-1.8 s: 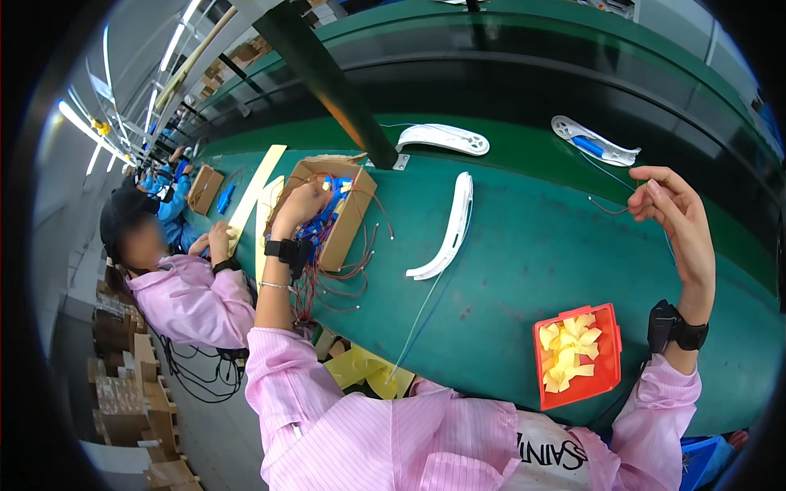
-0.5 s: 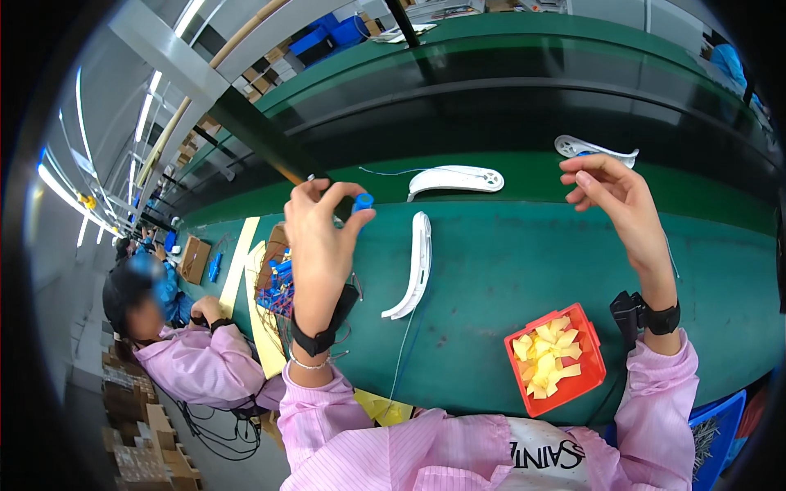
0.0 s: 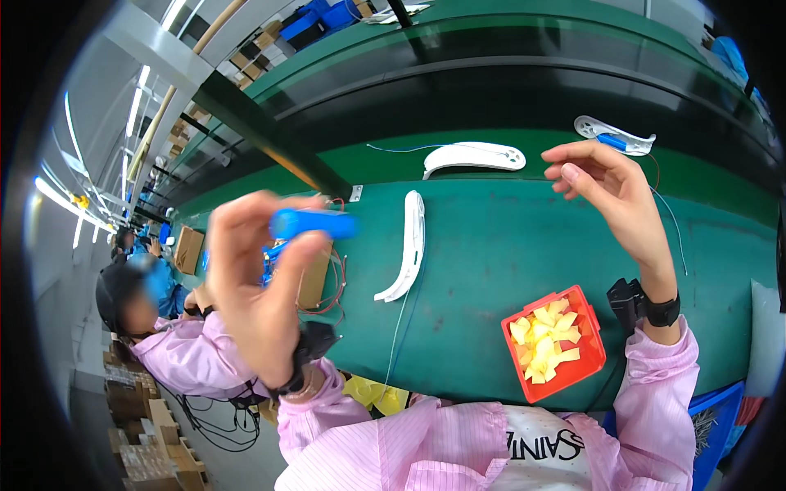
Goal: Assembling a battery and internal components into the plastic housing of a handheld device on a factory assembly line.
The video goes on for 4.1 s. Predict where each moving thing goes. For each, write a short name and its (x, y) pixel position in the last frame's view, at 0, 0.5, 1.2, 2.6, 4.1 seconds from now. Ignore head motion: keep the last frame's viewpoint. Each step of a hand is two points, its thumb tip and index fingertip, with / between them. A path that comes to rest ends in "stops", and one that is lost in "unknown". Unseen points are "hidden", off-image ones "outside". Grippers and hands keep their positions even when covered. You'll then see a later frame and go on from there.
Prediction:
blue battery with red lead: (314, 225) (558, 150) (555, 130) (729, 115) (552, 189)
left hand: (321, 235)/(285, 207) (540, 141)/(538, 132) (533, 130)/(529, 124) (500, 215)/(507, 182) (510, 209)/(503, 209)
right hand: (568, 170)/(550, 158) (567, 166)/(554, 117) (570, 171)/(574, 112) (741, 129)/(730, 100) (520, 208)/(540, 190)

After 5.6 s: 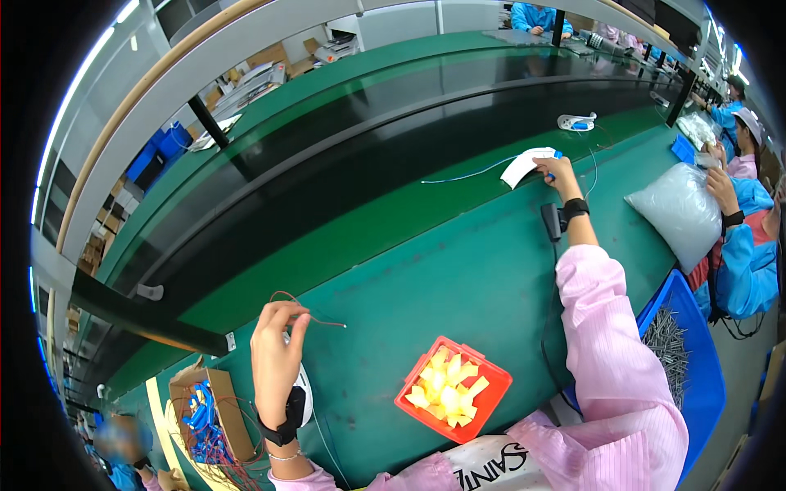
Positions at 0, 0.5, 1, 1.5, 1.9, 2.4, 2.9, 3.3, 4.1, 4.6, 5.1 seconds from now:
blue battery with red lead: (554, 166) (453, 178) (398, 242) (383, 239) (341, 270) (333, 275) (333, 280) (369, 207) hidden hidden hidden
blue battery with red lead: (269, 366) (269, 366) (269, 366) (269, 366) (269, 366) (269, 366) (269, 366) (269, 366) (325, 307) (361, 253) (363, 246)
curved white plastic housing: (526, 163) (392, 190) (338, 267) (289, 271) (312, 268) (310, 267) (311, 269) (369, 207) (430, 174) stops
left hand: (297, 315)/(296, 312) (384, 264)/(347, 223) (282, 235)/(320, 201) (235, 240)/(266, 197) (269, 238)/(304, 198) (278, 255)/(304, 214) (260, 243)/(301, 193) (318, 241)/(323, 224) (310, 315)/(306, 302) (322, 266)/(315, 256) (350, 253)/(347, 248)
right hand: (533, 156)/(539, 164) (420, 196)/(444, 185) (366, 271)/(392, 248) (393, 214)/(364, 224) (362, 276)/(348, 241) (356, 282)/(350, 260) (361, 278)/(353, 251) (390, 204)/(393, 206) (367, 200)/(354, 203) (368, 266)/(351, 244) (367, 265)/(362, 237)

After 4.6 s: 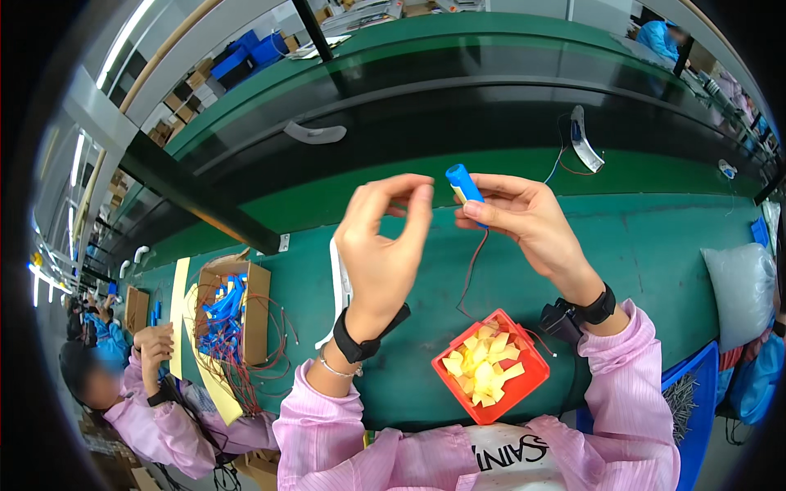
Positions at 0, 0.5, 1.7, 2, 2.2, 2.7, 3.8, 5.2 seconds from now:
blue battery with red lead: (467, 194) (472, 187) (614, 103) (652, 105) (650, 109) (606, 111) (450, 197) hidden
curved white plastic housing: (316, 134) (316, 134) (316, 134) (316, 134) (395, 113) (410, 131) (448, 176) (349, 142)
left hand: (422, 192)/(418, 180) (457, 189)/(453, 184) (471, 344)/(469, 340) (440, 173)/(431, 161) (414, 141)/(407, 106) (397, 94)/(413, 104) (390, 148)/(431, 121) (246, 252)/(245, 256)
right hand: (471, 209)/(456, 182) (469, 208)/(472, 179) (625, 109)/(611, 94) (660, 117)/(646, 103) (661, 119)/(644, 99) (621, 123)/(604, 101) (476, 224)/(475, 184) (511, 172)/(496, 171)

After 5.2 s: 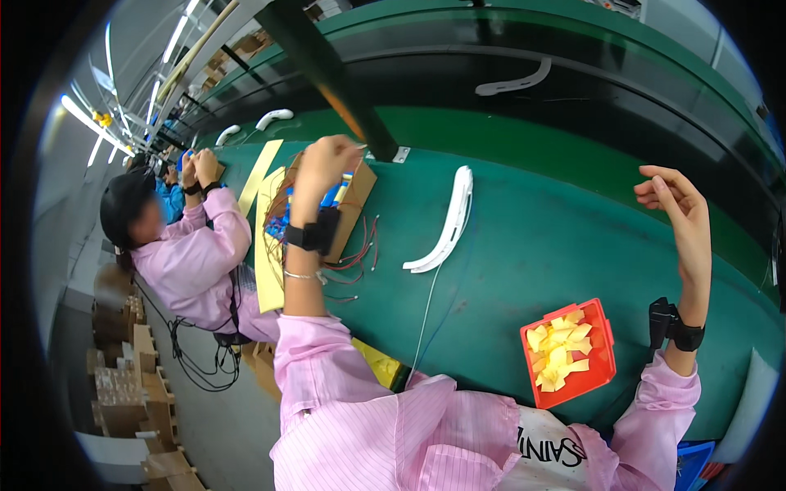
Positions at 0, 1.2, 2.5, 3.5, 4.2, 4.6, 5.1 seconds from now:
blue battery with red lead: hidden (669, 173) (652, 183) (655, 185) (652, 172) (654, 173) (648, 176)
yellow adhesive backing strip: hidden (668, 166) (647, 176) (647, 181) hidden hidden (639, 171)
left hand: (355, 151)/(352, 155) (666, 323)/(704, 319) (632, 229)/(657, 163) (644, 167)/(640, 161) (641, 158)/(635, 153) (641, 159)/(635, 151) (636, 154)/(632, 150)
right hand: (655, 179)/(639, 172) (692, 169)/(666, 145) (660, 193)/(647, 150) (659, 202)/(657, 158) (652, 193)/(659, 158) (651, 194)/(662, 153) (647, 192)/(655, 151)

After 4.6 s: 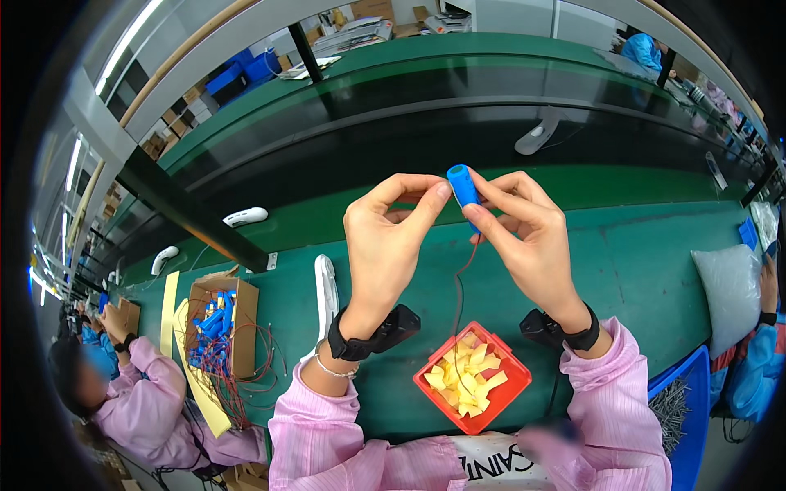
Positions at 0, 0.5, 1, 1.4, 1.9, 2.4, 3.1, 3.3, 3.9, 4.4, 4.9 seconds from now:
blue battery with red lead: (465, 194) (461, 199) (461, 198) (463, 197) (463, 197) (595, 121) (570, 131) (545, 142) (401, 200) (397, 208) (393, 205)
curved white plastic housing: (244, 216) (244, 216) (244, 216) (244, 216) (244, 216) (244, 216) (347, 190) (366, 167) (396, 176) (395, 191) (395, 190)
yellow adhesive backing strip: hidden (450, 200) (452, 199) (451, 196) (450, 195) (452, 309) hidden hidden hidden hidden hidden
left hand: (445, 189)/(442, 183) (441, 186)/(440, 182) (439, 193)/(434, 186) (442, 191)/(441, 185) (440, 191)/(439, 189) (444, 309)/(442, 300) (350, 202)/(349, 181) (365, 155)/(369, 148) (351, 157)/(398, 130) (353, 180)/(405, 157) (348, 164)/(403, 151)
right hand: (470, 214)/(466, 171) (465, 214)/(460, 172) (467, 215)/(461, 173) (468, 214)/(464, 171) (468, 214)/(464, 172) (611, 131)/(591, 104) (586, 135)/(563, 119) (561, 145)/(539, 129) (409, 226)/(410, 189) (414, 234)/(411, 213) (415, 220)/(395, 226)

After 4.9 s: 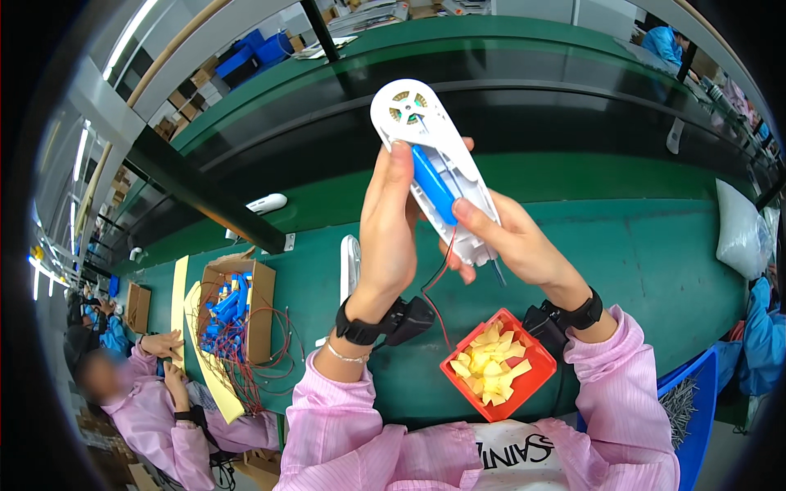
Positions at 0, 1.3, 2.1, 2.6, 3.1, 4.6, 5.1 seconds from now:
blue battery with red lead: hidden hidden (434, 204) (469, 189) (468, 184) (619, 111) (460, 191)
curved white plastic housing: (437, 169) (585, 119) stops
curved white plastic housing: (260, 205) (260, 205) (260, 205) (260, 205) (260, 205) (451, 153) (426, 193)
yellow adhesive backing strip: hidden hidden (430, 204) (443, 193) (455, 183) hidden hidden
left hand: (387, 140)/(442, 129) (241, 285)/(231, 286) (443, 210)/(419, 188) (450, 188)/(447, 174) (447, 186)/(445, 172) (459, 157)/(454, 143) (400, 159)/(437, 139)
right hand: (457, 203)/(431, 208) (498, 165)/(480, 164) (454, 205)/(438, 183) (471, 196)/(465, 163) (471, 198)/(465, 156) (626, 125)/(612, 95) (474, 211)/(463, 174)

